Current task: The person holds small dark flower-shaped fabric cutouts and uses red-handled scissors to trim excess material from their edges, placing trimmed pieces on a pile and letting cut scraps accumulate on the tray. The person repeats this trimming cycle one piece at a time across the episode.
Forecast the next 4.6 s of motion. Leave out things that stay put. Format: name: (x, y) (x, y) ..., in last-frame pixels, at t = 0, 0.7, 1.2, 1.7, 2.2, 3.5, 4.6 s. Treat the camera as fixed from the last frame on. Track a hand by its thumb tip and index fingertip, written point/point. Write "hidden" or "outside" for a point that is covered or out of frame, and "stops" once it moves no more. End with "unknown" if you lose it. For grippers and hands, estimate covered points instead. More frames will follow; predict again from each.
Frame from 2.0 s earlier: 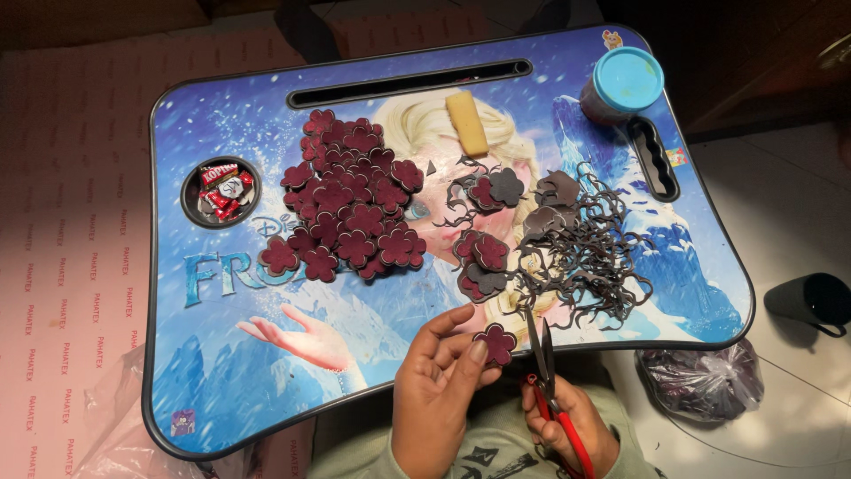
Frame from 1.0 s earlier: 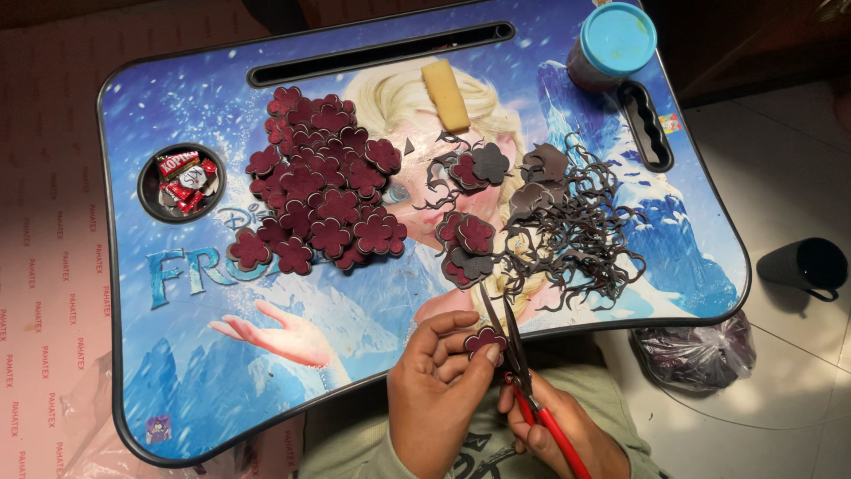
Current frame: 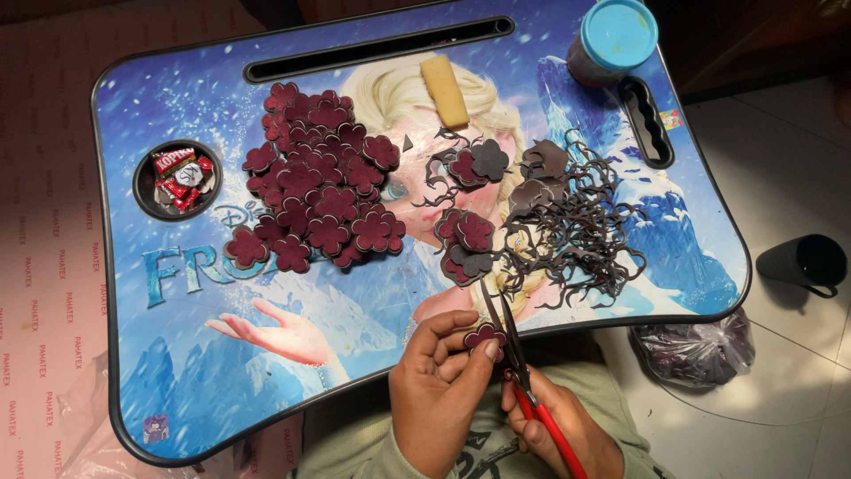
red-handled scissors: (523, 383) (528, 389) (530, 394) (527, 394) (528, 393) (540, 403) (542, 373)
maroon fabric flower cutout: (484, 342) (485, 345) (482, 348) (484, 353) (485, 354) (484, 356) (486, 323)
left hand: (489, 349)/(476, 318) (489, 351)/(473, 317) (485, 354)/(470, 318) (487, 357)/(470, 319) (491, 359)/(472, 316) (486, 358)/(464, 313) (435, 319)/(452, 290)
right hand: (530, 422)/(503, 401) (540, 427)/(514, 417) (543, 439)/(530, 429) (532, 432)/(518, 418) (535, 437)/(509, 410) (546, 445)/(545, 432) (559, 419)/(509, 384)

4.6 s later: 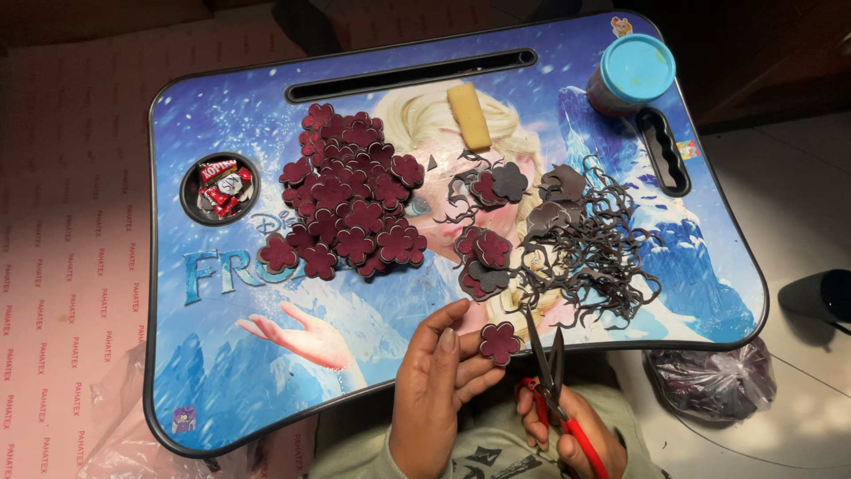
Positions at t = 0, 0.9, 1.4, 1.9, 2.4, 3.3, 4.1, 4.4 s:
red-handled scissors: (553, 397) (553, 391) (546, 392) (542, 397) (533, 419) (537, 421) (544, 430) (548, 432)
maroon fabric flower cutout: (499, 342) (369, 216) hidden hidden hidden hidden hidden hidden
maroon fabric flower cutout: (492, 249) (492, 249) (492, 249) (501, 314) (502, 387) (504, 384) (496, 391) (491, 392)
left hand: (448, 335)/(466, 307) (367, 261)/(322, 212) (496, 267)/(481, 226) (505, 325)/(503, 297) (502, 381)/(496, 355) (503, 382)/(493, 352) (500, 392)/(464, 320) (497, 395)/(458, 315)
right hand: (569, 445)/(519, 407) (571, 433)/(522, 401) (563, 433)/(516, 401) (552, 442)/(513, 402) (544, 468)/(506, 414) (555, 465)/(517, 439) (571, 478)/(546, 466) outside/(565, 471)

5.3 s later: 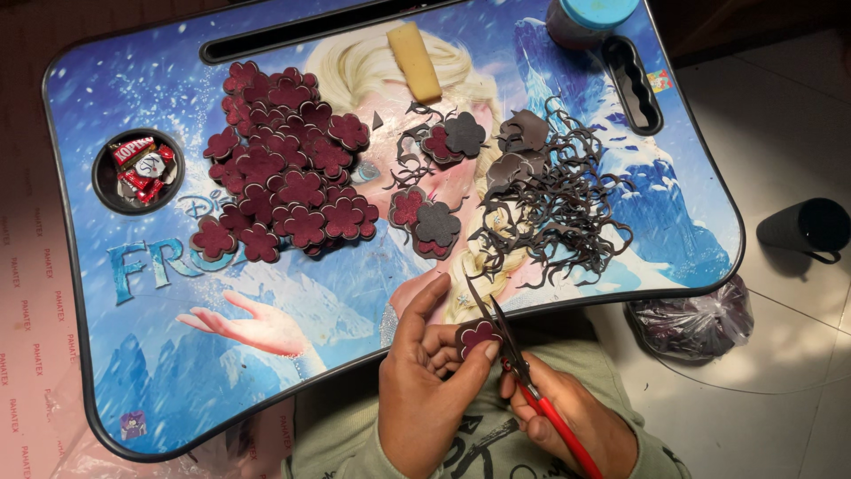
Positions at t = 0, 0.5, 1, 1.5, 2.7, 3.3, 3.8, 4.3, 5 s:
maroon fabric flower cutout: (479, 341) (476, 339) (472, 339) (471, 340) (494, 347) (489, 347) (490, 353) (482, 352) (469, 359)
left hand: (490, 351)/(444, 282) (487, 348)/(438, 276) (479, 350)/(435, 279) (478, 349)/(433, 277) (492, 352)/(471, 299) (490, 348)/(469, 298) (492, 353)/(468, 301) (481, 353)/(457, 295) (474, 362)/(451, 295)
right hand: (535, 419)/(506, 395) (536, 423)/(519, 407) (542, 431)/(536, 416) (543, 439)/(548, 420) (546, 417)/(508, 400) (536, 420)/(505, 399) (540, 419)/(497, 389) (538, 423)/(511, 408) (556, 441)/(546, 421)

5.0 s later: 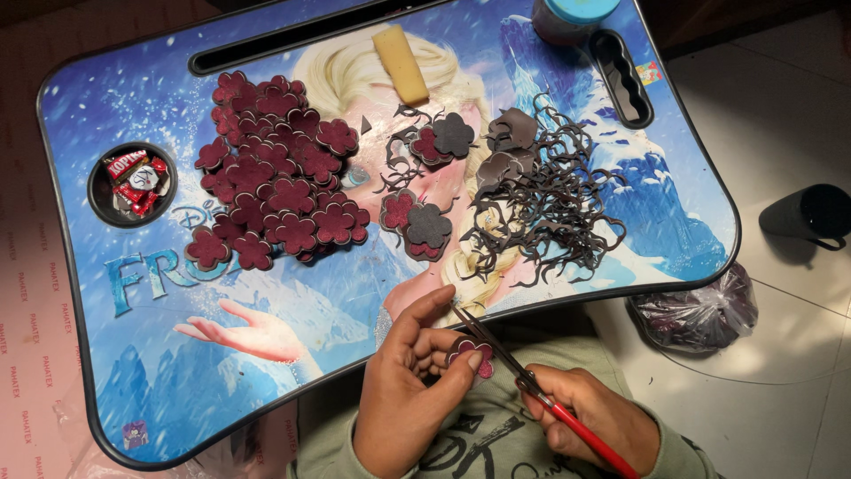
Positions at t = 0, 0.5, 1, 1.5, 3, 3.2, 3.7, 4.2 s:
maroon fabric flower cutout: (471, 358) (474, 348) (474, 342) (478, 347) (467, 338) (466, 338) (480, 348) (498, 349)
left hand: (475, 361)/(450, 295) (479, 348)/(439, 286) (487, 346)/(443, 287) (491, 349)/(455, 294) (465, 345)/(424, 286) (464, 345)/(424, 287) (483, 350)/(455, 307) (501, 352)/(492, 334)
right hand: (559, 438)/(550, 417) (548, 431)/(539, 415) (538, 432)/(507, 391) (540, 424)/(515, 401) (545, 438)/(542, 418) (545, 437)/(543, 417) (541, 433)/(519, 407) (549, 419)/(508, 397)

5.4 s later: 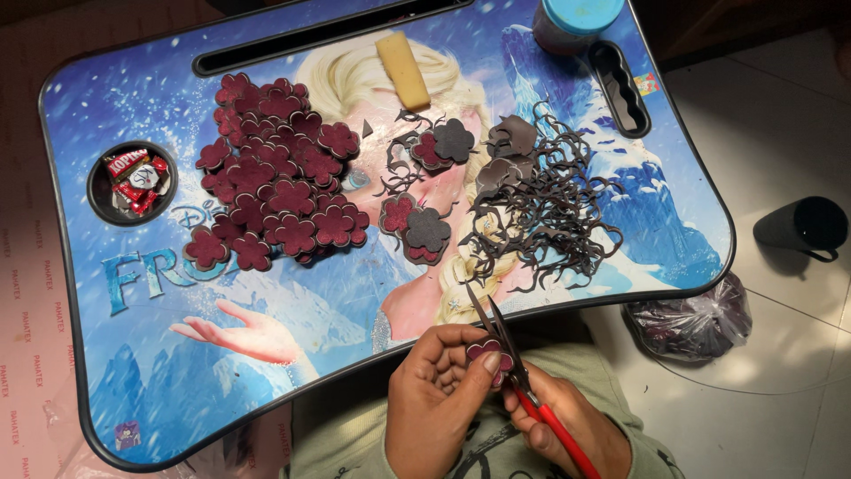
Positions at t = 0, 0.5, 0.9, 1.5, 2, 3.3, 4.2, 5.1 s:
maroon fabric flower cutout: (489, 361) (476, 358) (462, 353) (467, 358) (468, 355) (461, 348) (486, 358) (483, 360)
left hand: (491, 360)/(485, 338) (478, 355)/(470, 329) (462, 347)/(455, 322) (479, 360)/(452, 311) (474, 358)/(442, 299) (459, 354)/(426, 296) (486, 359)/(462, 307) (484, 354)/(455, 304)
right hand: (542, 428)/(503, 396) (538, 434)/(518, 418) (537, 435)/(529, 426) (530, 435)/(510, 412) (534, 436)/(516, 415) (534, 447)/(536, 424) (537, 427)/(497, 391) (540, 436)/(498, 397)

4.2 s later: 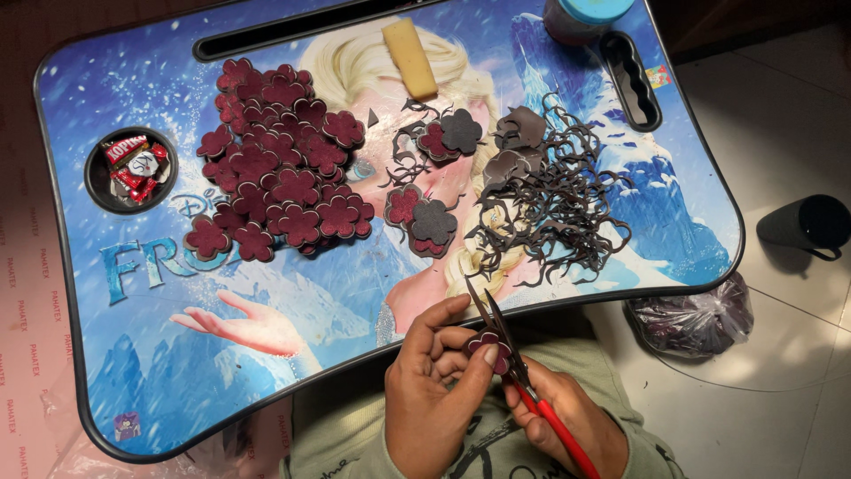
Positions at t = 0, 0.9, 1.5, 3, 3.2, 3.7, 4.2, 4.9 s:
red-handled scissors: (520, 374) (520, 378) (520, 384) (523, 377) (522, 377) (521, 363) (522, 333) (543, 326)
maroon fabric flower cutout: (489, 353) (486, 355) (477, 352) (494, 351) (494, 352) (500, 347) (495, 303) (516, 300)
left hand: (489, 354)/(465, 302) (487, 349)/(459, 299) (482, 355)/(448, 290) (496, 346)/(481, 322) (497, 347)/(484, 332) (489, 339)/(484, 327) (488, 293)/(477, 280) (508, 290)/(498, 273)
right hand: (540, 423)/(499, 386) (543, 432)/(500, 391) (536, 429)/(510, 404) (545, 425)/(498, 394) (546, 419)/(499, 391) (533, 415)/(496, 380) (563, 374)/(493, 365) (577, 372)/(518, 362)

